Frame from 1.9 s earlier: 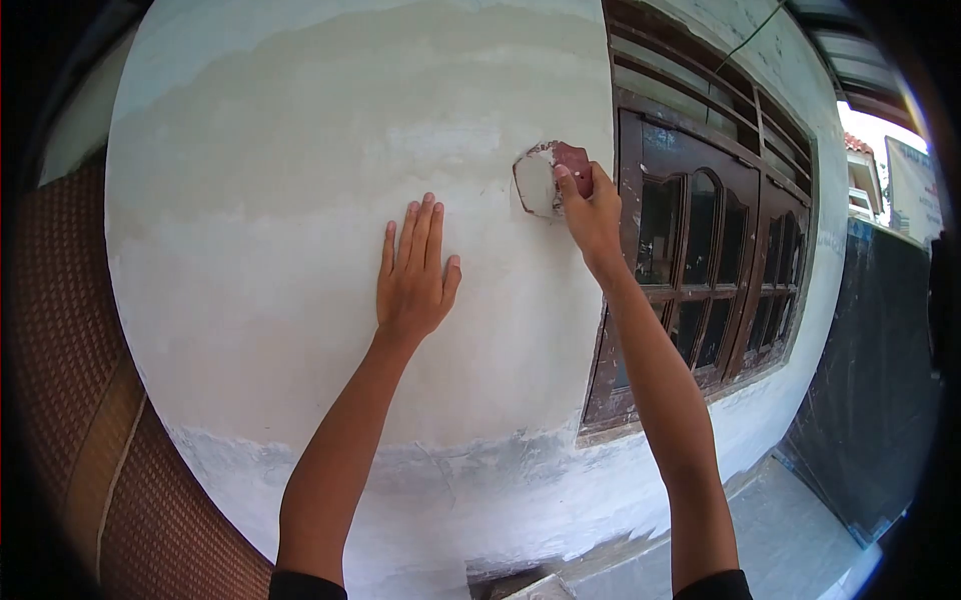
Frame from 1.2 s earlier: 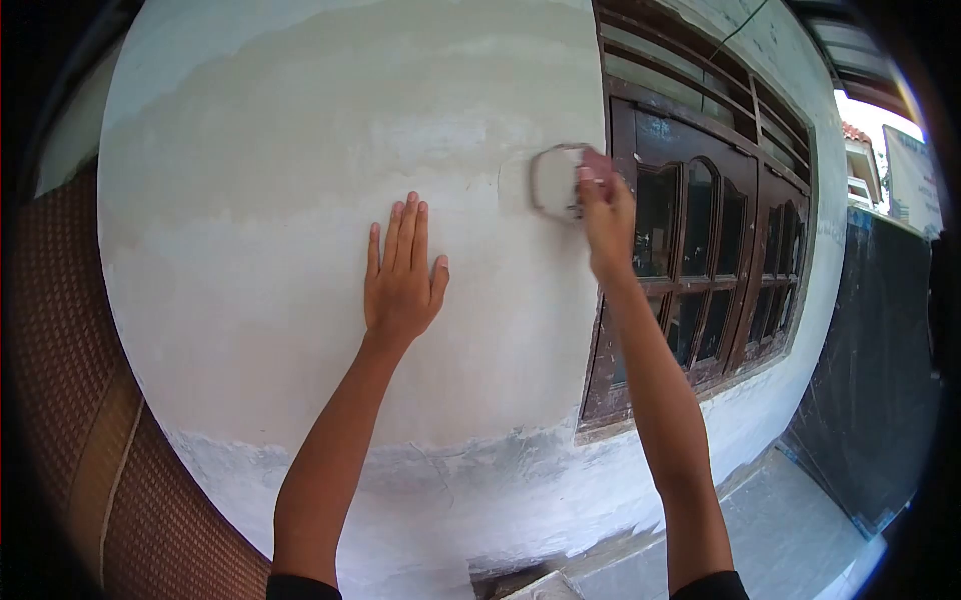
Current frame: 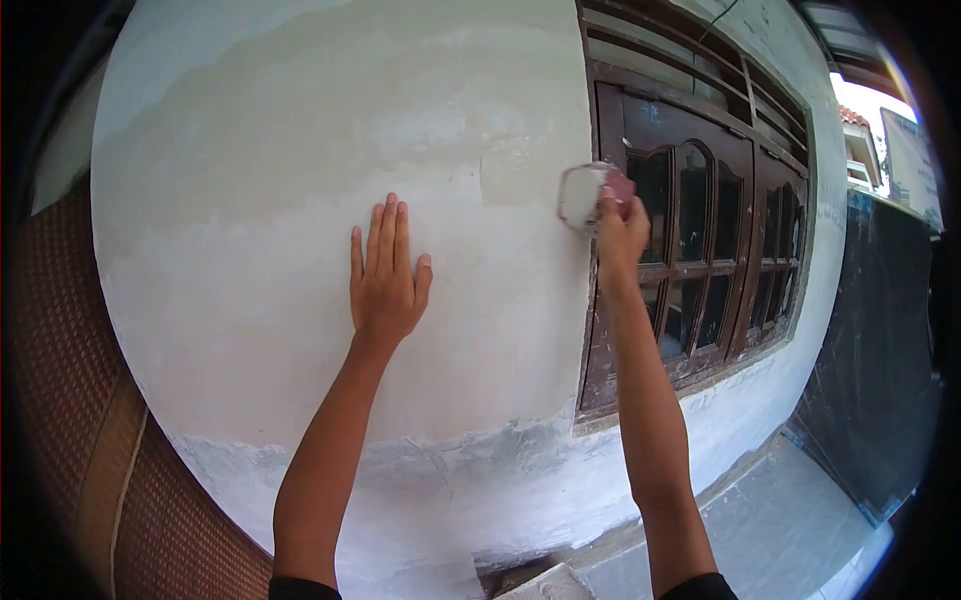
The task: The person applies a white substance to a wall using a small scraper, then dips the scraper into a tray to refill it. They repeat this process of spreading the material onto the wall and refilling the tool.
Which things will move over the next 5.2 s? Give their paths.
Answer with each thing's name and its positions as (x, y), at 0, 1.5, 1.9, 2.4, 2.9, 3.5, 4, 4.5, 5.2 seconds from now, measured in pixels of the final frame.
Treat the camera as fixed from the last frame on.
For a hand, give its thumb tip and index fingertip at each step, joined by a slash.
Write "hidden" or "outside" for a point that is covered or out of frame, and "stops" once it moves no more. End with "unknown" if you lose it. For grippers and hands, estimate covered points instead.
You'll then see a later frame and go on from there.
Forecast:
small reddish putty scraper: (593, 195) (593, 160) (549, 184) (622, 193) (600, 181) (618, 170) (565, 167) (528, 148) (594, 264)
right hand: (595, 186)/(595, 193) (599, 155)/(597, 164) (579, 174)/(579, 175) (627, 187)/(624, 191) (619, 172)/(616, 175) (627, 162)/(620, 161) (594, 153)/(589, 147) (549, 140)/(556, 137) (610, 257)/(602, 260)

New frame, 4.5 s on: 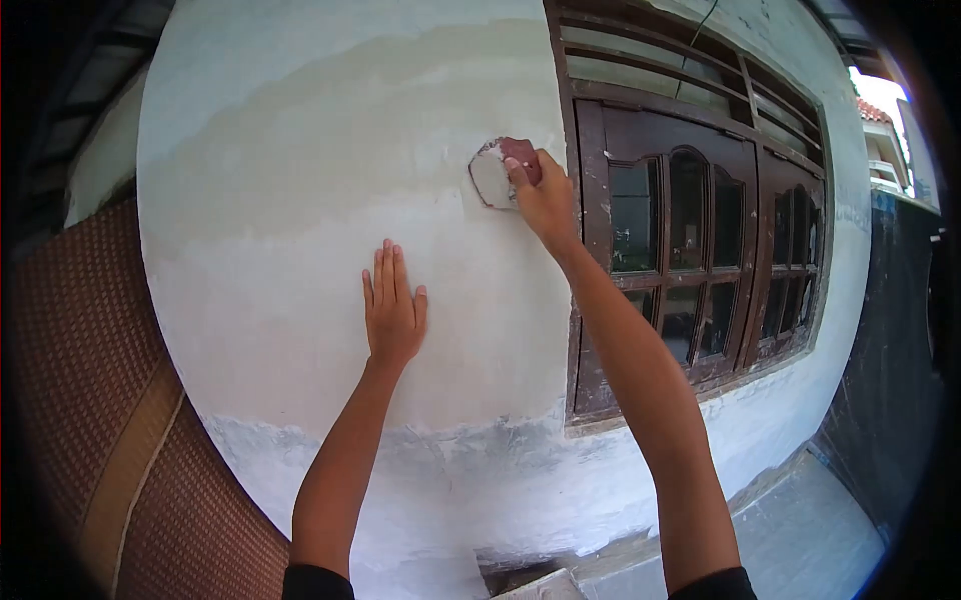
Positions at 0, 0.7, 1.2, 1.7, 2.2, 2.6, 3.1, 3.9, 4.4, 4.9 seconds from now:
small reddish putty scraper: (503, 171) (565, 273) (540, 469) (547, 580) outside outside outside outside outside outside
left hand: (415, 289)/(396, 249) (393, 378)/(382, 343) (399, 498)/(396, 480) (442, 584)/(440, 574) outside outside outside stops
right hand: (519, 163)/(530, 159) (579, 266)/(574, 269) (549, 463)/(550, 459) (550, 576)/(557, 574) outside outside outside outside outside outside

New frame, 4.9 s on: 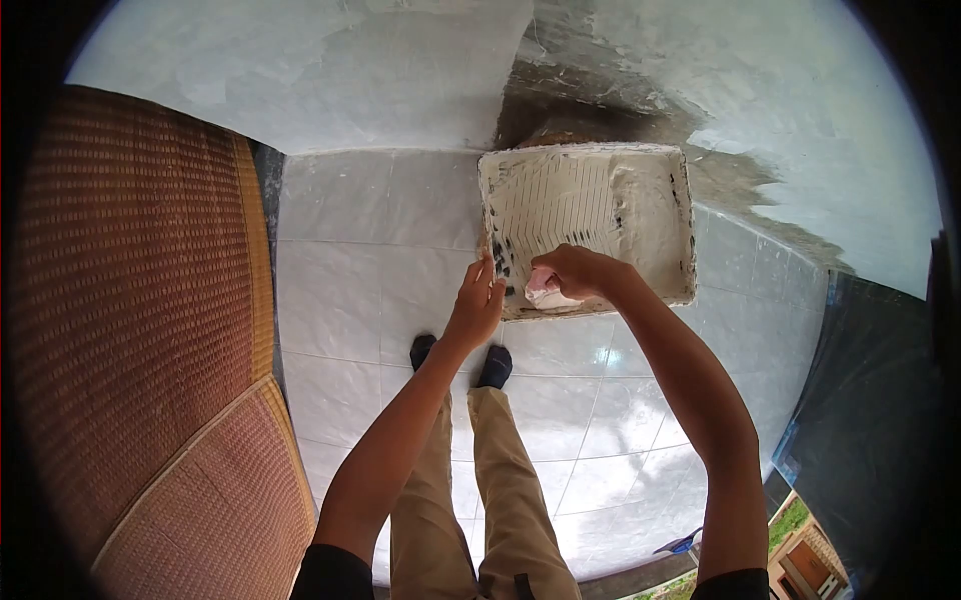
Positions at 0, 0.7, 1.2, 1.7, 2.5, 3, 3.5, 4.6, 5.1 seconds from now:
small reddish putty scraper: (548, 286) (603, 268) (847, 88) hidden hidden hidden hidden hidden hidden
left hand: (502, 282)/(489, 251) (489, 260)/(475, 224) unknown
right hand: (554, 283)/(541, 281) (604, 257)/(589, 246) unknown

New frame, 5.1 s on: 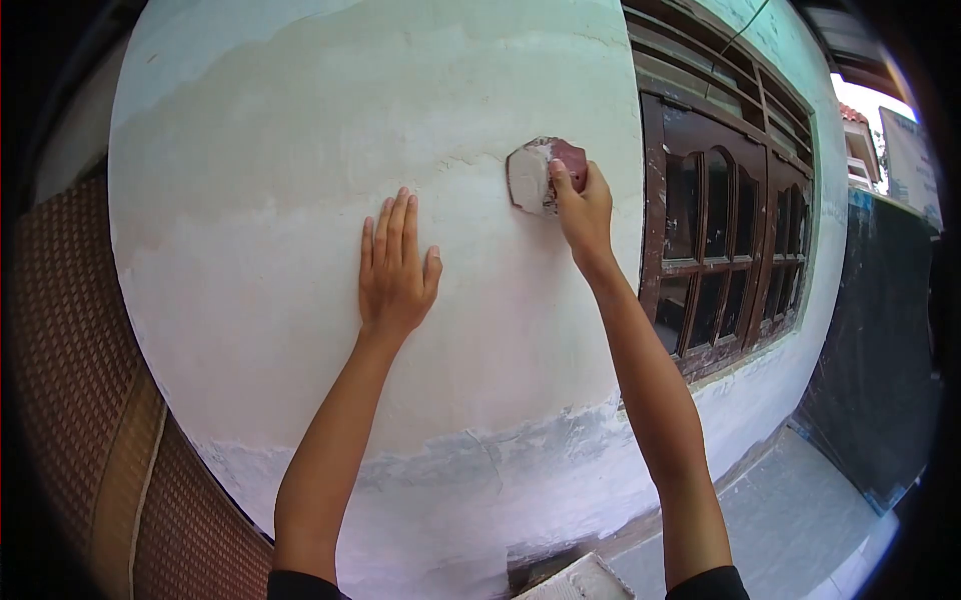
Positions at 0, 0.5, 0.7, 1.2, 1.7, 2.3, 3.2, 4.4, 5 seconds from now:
small reddish putty scraper: (544, 174) (564, 180) (604, 177) (553, 159) (546, 157) (604, 164) (627, 153) (611, 166) (653, 166)
right hand: (565, 165)/(569, 170) (577, 172)/(587, 175) (613, 169)/(612, 172) (573, 153)/(577, 156) (565, 146)/(572, 149) (618, 157)/(619, 159) (631, 142)/(634, 147) (630, 162)/(628, 165) (656, 160)/(656, 164)

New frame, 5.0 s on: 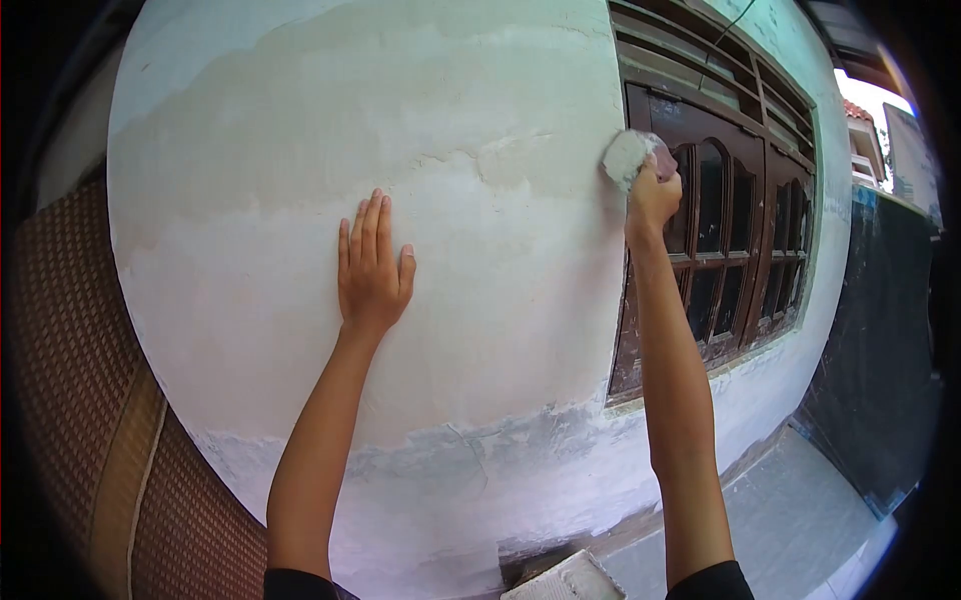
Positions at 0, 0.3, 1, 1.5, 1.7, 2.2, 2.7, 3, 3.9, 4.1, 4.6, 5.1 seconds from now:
small reddish putty scraper: (637, 159) (606, 145) (554, 142) (572, 142) (578, 157) (583, 155) (581, 169) (553, 177) (589, 400) (579, 471) (587, 567) (589, 591)
right hand: (639, 153)/(641, 157) (610, 132)/(614, 135) (563, 132)/(571, 135) (584, 138)/(587, 141) (583, 150)/(588, 155) (590, 151)/(596, 153) (591, 162)/(597, 165) (564, 170)/(572, 167) (600, 395)/(596, 387) (589, 468)/(586, 461) (591, 563)/(593, 560) (591, 590)/(596, 587)

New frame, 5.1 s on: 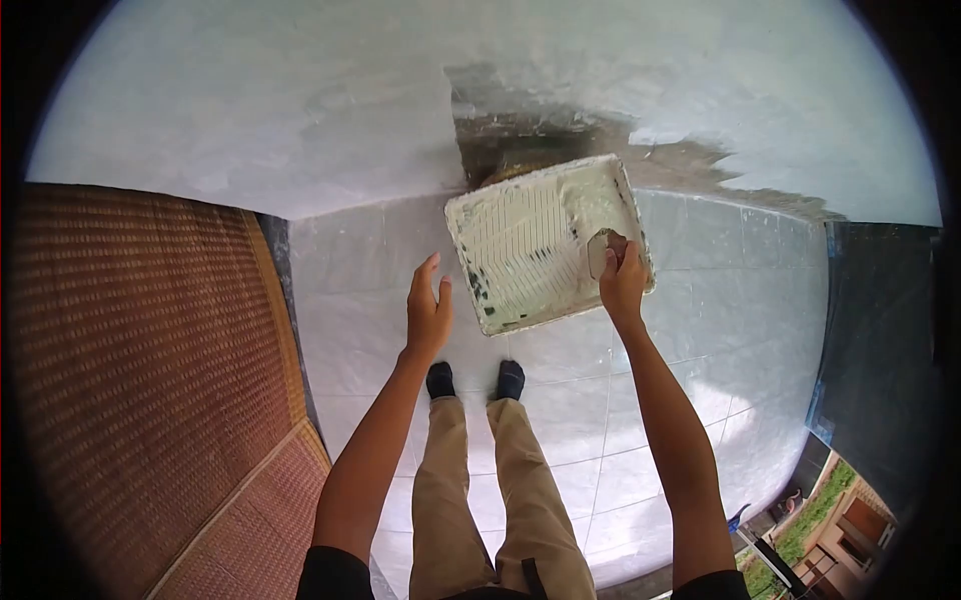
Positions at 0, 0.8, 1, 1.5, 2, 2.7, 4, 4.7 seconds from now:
small reddish putty scraper: (605, 252) (587, 270) (574, 273) (524, 295) (515, 303) (542, 297) hidden hidden
left hand: (445, 279)/(437, 255) (475, 300)/(463, 276) stops
right hand: (610, 252)/(618, 249) (589, 274)/(591, 267) (578, 282)/(580, 276) (532, 304)/(532, 300) (525, 300)/(512, 292) (535, 293)/(528, 289) unknown

